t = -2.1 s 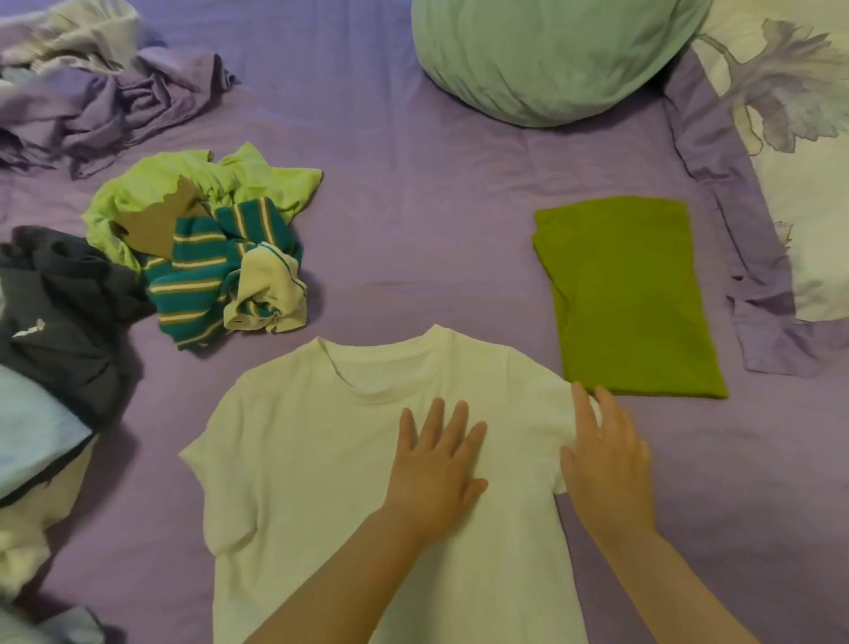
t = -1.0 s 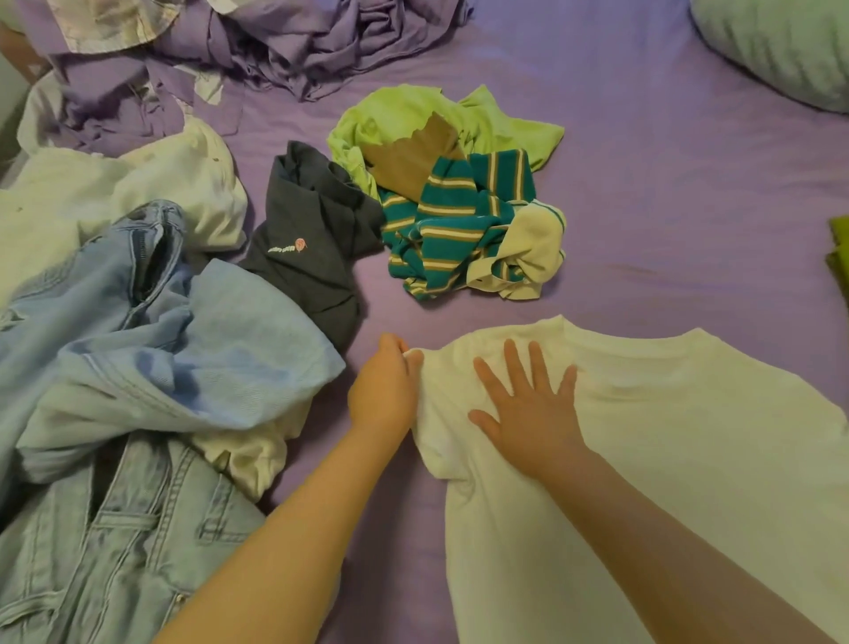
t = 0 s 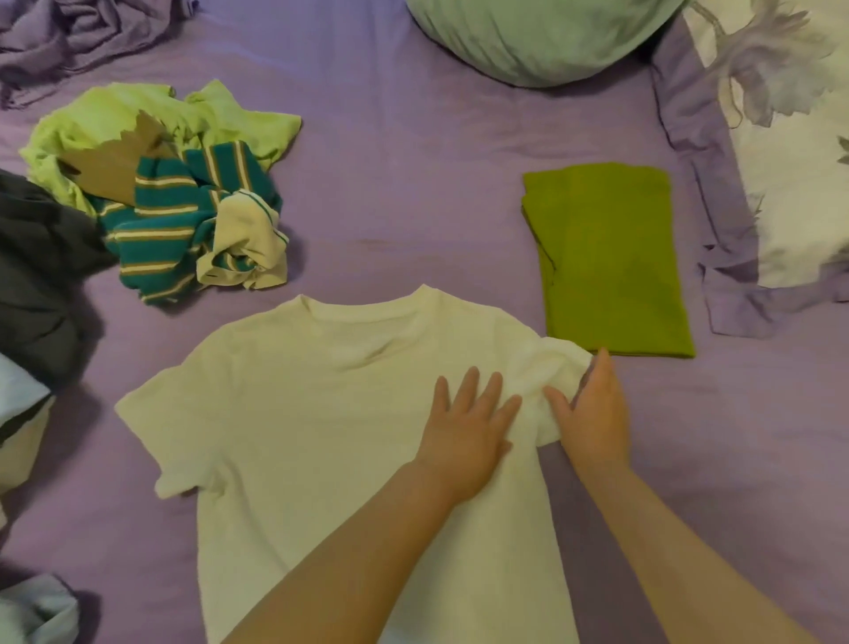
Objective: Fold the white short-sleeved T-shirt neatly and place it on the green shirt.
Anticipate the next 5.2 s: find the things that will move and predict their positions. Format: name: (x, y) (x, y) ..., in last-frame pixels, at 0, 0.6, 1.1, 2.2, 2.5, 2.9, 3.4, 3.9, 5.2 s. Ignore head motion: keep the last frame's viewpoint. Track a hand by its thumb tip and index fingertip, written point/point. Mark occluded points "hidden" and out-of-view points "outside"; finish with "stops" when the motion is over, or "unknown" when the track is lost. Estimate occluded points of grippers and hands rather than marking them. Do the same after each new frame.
white short-sleeved T-shirt: (375, 491) (381, 491) (390, 496) (374, 536) (364, 572) (380, 548) (384, 551) (384, 538) (387, 556)
left hand: (507, 432)/(514, 386) (506, 426)/(508, 371) (401, 494)/(405, 436) outside outside outside outside outside outside
right hand: (546, 388)/(588, 355) (545, 380)/(561, 358) (541, 417)/(560, 355) outside outside outside outside outside outside

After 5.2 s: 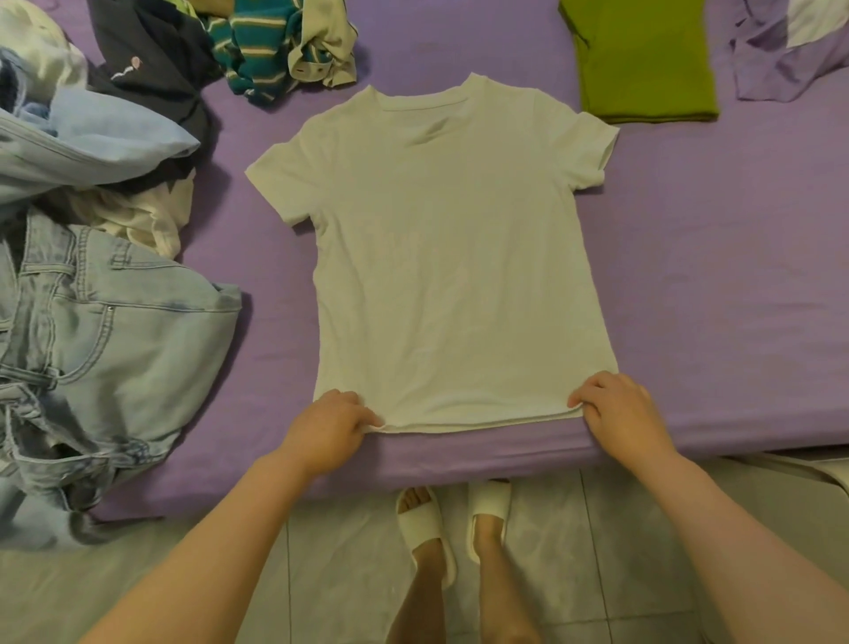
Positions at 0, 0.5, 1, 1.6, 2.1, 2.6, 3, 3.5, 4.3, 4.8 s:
white short-sleeved T-shirt: (454, 259) (454, 261) (453, 260) (454, 219) (466, 202) (458, 217) (429, 216) (448, 222) (456, 257) (459, 279)
left hand: (359, 419)/(382, 418) (431, 400)/(427, 390) (504, 289)/(503, 249) (561, 172)/(535, 112) (514, 150)/(508, 98) (453, 153)/(438, 118) (380, 164)/(376, 119) (296, 171)/(277, 175) (385, 177)/(362, 144) (395, 205)/(379, 180)
right hand: (586, 399)/(570, 404) (562, 383)/(566, 385) (560, 244)/(567, 214) (585, 145)/(597, 133) (530, 134)/(547, 88) (501, 167)/(512, 153) (419, 151)/(431, 140) (324, 204)/(329, 164) (416, 218)/(420, 195) (422, 225)/(422, 197)

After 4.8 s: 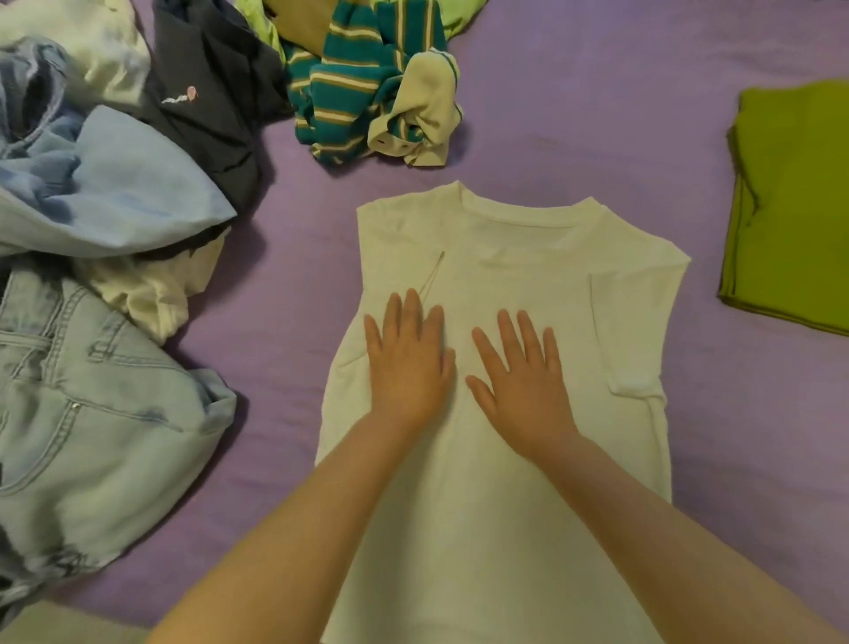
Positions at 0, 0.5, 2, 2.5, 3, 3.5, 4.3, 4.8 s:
white short-sleeved T-shirt: (501, 418) (501, 418) (506, 358) (507, 346) (505, 322) (522, 314) stops
left hand: (446, 342)/(435, 302) (434, 568)/(461, 521) (435, 334)/(425, 342) (427, 266)/(415, 282) (442, 225)/(415, 185) (392, 196)/(385, 150) (476, 313)/(468, 262) (385, 265)/(362, 234)
right hand: (471, 375)/(481, 332) (481, 597)/(472, 542) (588, 334)/(582, 335) (604, 309)/(600, 316) (572, 285)/(604, 248) (682, 233)/(675, 245) (563, 359)/(580, 322) (444, 321)/(474, 293)

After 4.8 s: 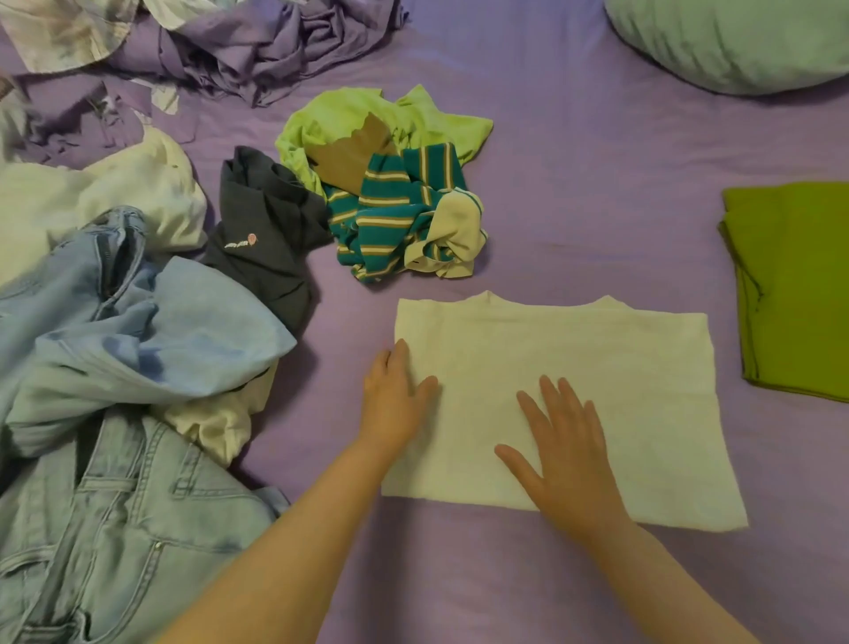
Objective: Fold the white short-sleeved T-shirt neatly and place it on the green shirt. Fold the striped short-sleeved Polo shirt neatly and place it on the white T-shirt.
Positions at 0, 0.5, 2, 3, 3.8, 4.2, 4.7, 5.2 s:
white short-sleeved T-shirt: (560, 412) (546, 402) (622, 417) (630, 421) outside (821, 306) (822, 288) (822, 288)
left hand: (431, 374)/(405, 344) (420, 432)/(410, 430) (635, 342)/(665, 309) (608, 348)/(566, 321) outside (795, 311)/(789, 252) (763, 313)/(743, 284) (507, 266)/(493, 269)
right hand: (500, 437)/(517, 397) (412, 373)/(365, 359) (668, 422)/(693, 379) (690, 433)/(740, 408) outside outside (824, 301)/(822, 278) (581, 266)/(583, 239)

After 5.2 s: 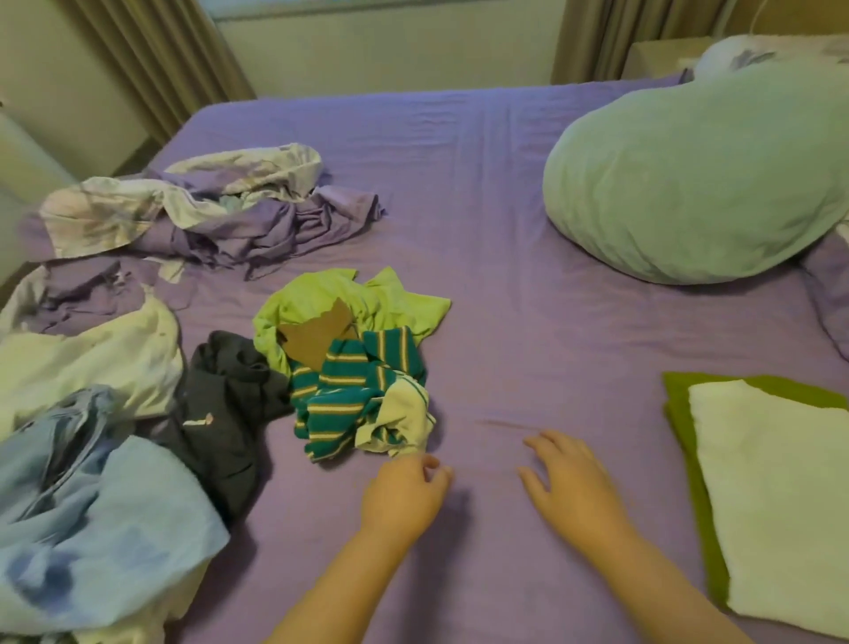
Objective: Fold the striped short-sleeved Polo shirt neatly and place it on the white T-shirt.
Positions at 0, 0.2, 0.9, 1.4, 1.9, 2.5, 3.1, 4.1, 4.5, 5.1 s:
green striped polo shirt: (358, 392) (359, 390) (375, 372) (418, 450) hidden hidden hidden hidden hidden outside
left hand: (446, 462)/(437, 458) (366, 429)/(363, 422) (345, 337)/(332, 333) unknown
right hand: (519, 463)/(523, 430) (439, 433)/(445, 402) (410, 307)/(399, 294) unknown

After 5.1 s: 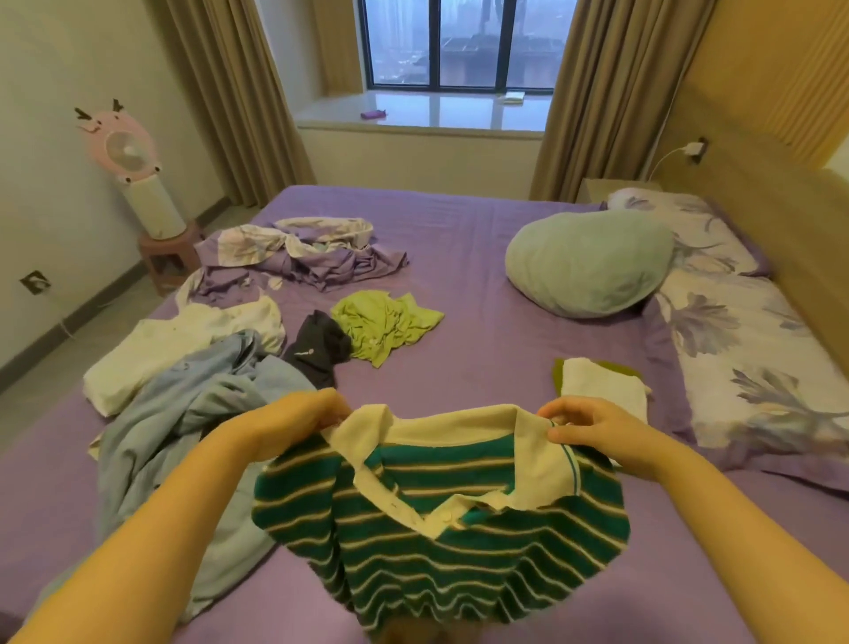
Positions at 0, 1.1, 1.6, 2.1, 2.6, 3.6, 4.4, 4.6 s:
green striped polo shirt: (442, 528) (443, 467) (442, 462) (447, 464) (444, 464) (446, 454) (448, 462) (449, 454)
left hand: (348, 411)/(351, 426) (412, 395)/(408, 390) (398, 404)/(397, 406) (418, 392)/(419, 384) (412, 401)/(402, 393) (415, 387)/(413, 386) (486, 405)/(475, 416) (484, 406)/(484, 411)
right hand: (544, 431)/(532, 423) (500, 402)/(499, 401) (435, 393)/(432, 387) (468, 401)/(468, 394) (433, 392)/(426, 382) (450, 386)/(449, 385) (496, 409)/(493, 401) (488, 405)/(474, 393)

